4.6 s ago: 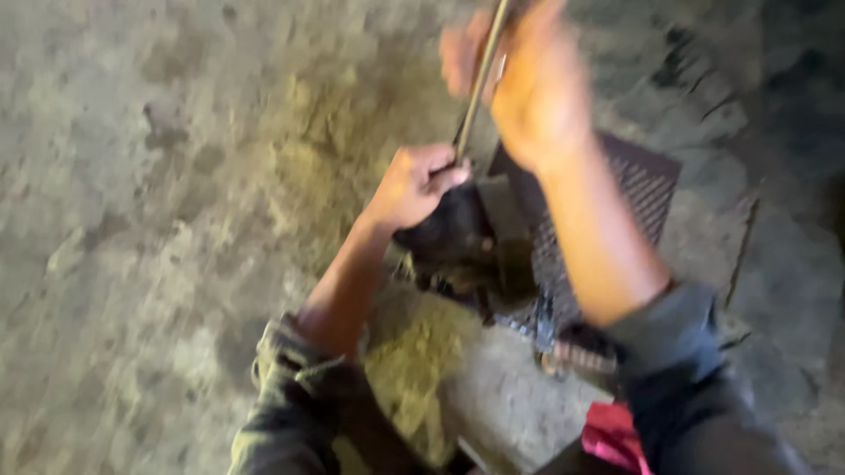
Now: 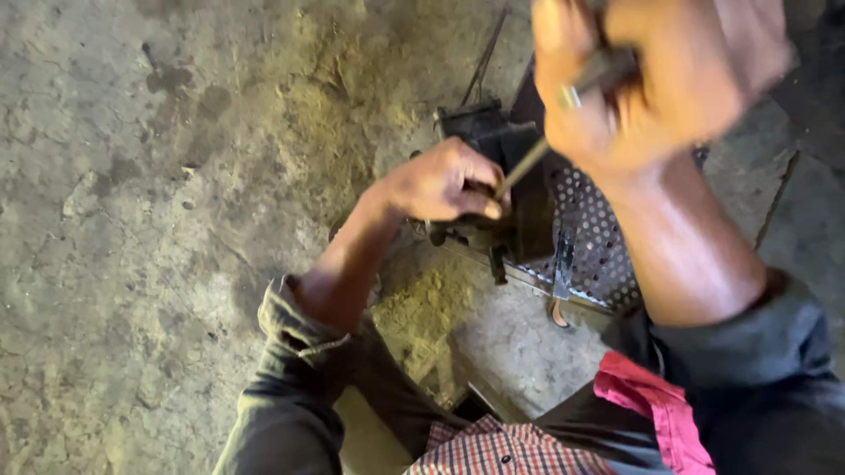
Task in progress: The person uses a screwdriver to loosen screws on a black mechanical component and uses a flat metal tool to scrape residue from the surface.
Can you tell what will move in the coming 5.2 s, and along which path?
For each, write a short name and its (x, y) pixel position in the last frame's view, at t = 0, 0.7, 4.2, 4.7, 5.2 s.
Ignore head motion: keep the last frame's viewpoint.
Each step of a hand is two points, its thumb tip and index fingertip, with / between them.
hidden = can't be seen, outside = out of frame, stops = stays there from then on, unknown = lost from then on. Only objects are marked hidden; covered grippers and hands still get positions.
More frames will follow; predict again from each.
T-handle socket wrench: (541, 148) (542, 242) hidden hidden (455, 171)
left hand: (498, 214)/(503, 202) (473, 173)/(475, 122) (379, 103)/(426, 112) (382, 108)/(428, 117) (393, 110)/(429, 118)

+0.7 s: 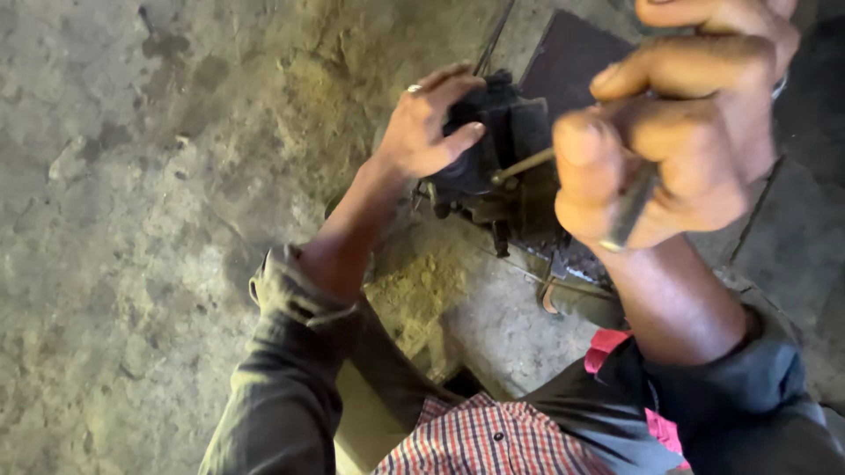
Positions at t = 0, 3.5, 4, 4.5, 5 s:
T-handle socket wrench: (552, 154) hidden hidden (465, 105) (588, 137)
left hand: (475, 132)/(478, 82) (384, 59)/(430, 72) (386, 64)/(431, 78) (398, 65)/(432, 78) (457, 165)/(457, 109)

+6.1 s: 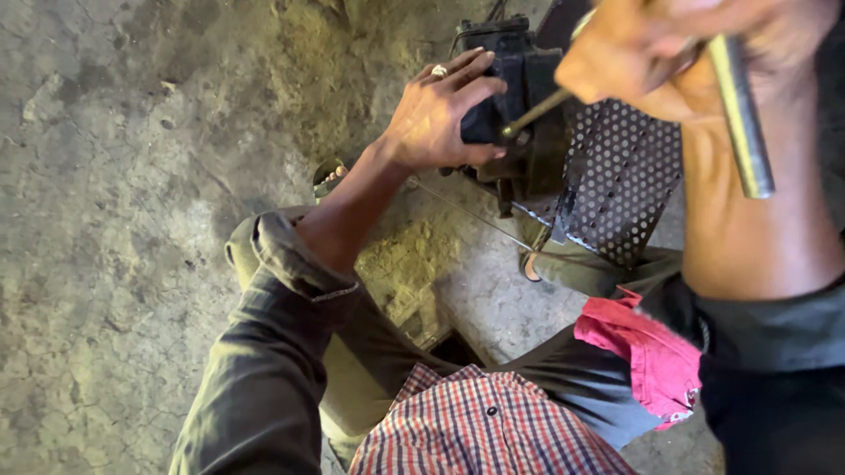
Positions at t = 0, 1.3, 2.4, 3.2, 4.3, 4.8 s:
T-handle socket wrench: (561, 96) (604, 62) (628, 57) (639, 55) (637, 108) (639, 96)
left hand: (494, 151)/(498, 83) (481, 164)/(496, 56) (477, 161)/(488, 62) (474, 161)/(486, 67) (461, 130)/(481, 105) (486, 117)/(478, 91)
right hand: outside/(671, 53) outside outside (645, 3)/outside (604, 202)/(600, 185) (557, 145)/(568, 135)

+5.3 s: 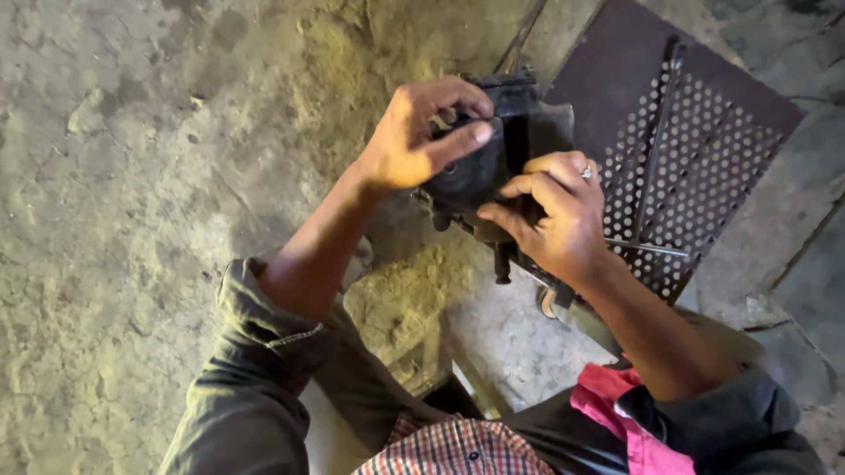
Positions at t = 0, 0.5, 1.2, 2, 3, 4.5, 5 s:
left hand: (483, 132)/(483, 112) (466, 86)/(480, 95) (412, 66)/(445, 66) (420, 71)/(445, 66) (431, 70)/(460, 68) (432, 164)/(436, 132) (433, 162)/(435, 128)
right hand: (484, 212)/(510, 192) (491, 214)/(507, 194) (492, 215)/(504, 197) (489, 213)/(515, 199) (492, 208)/(507, 189) (484, 211)/(511, 195) (503, 212)/(511, 187)

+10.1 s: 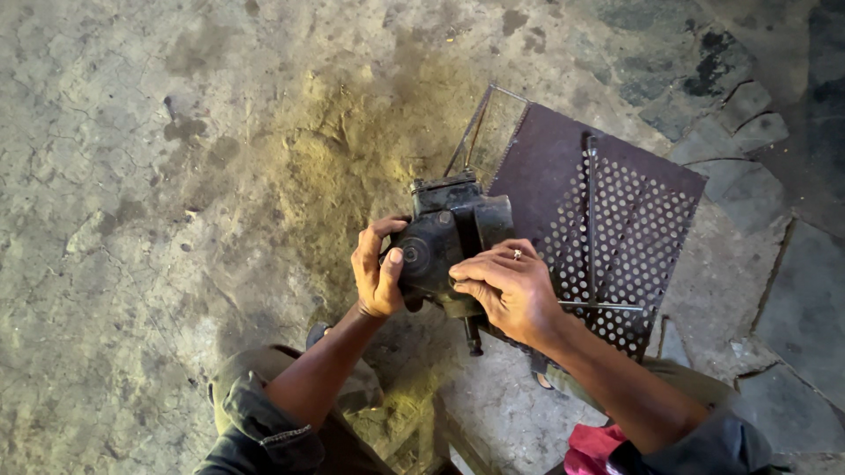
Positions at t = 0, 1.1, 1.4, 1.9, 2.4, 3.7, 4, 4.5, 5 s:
small dark bolt: (454, 280) (557, 245) (554, 240) hidden hidden hidden hidden hidden hidden
left hand: (398, 253)/(400, 224) (393, 254)/(393, 223) (395, 255)/(395, 224) (399, 254)/(399, 224) (411, 240)/(406, 214) (447, 237)/(455, 216) (445, 237)/(455, 217) (429, 175)/(427, 186) (420, 171)/(426, 185)
right hand: (456, 285)/(459, 275) (560, 246)/(561, 233) (557, 240)/(566, 230) (444, 236)/(459, 215) (453, 223)/(449, 206) (494, 231)/(489, 220) (495, 228)/(489, 219) (493, 231)/(487, 221) (492, 235)/(486, 224)

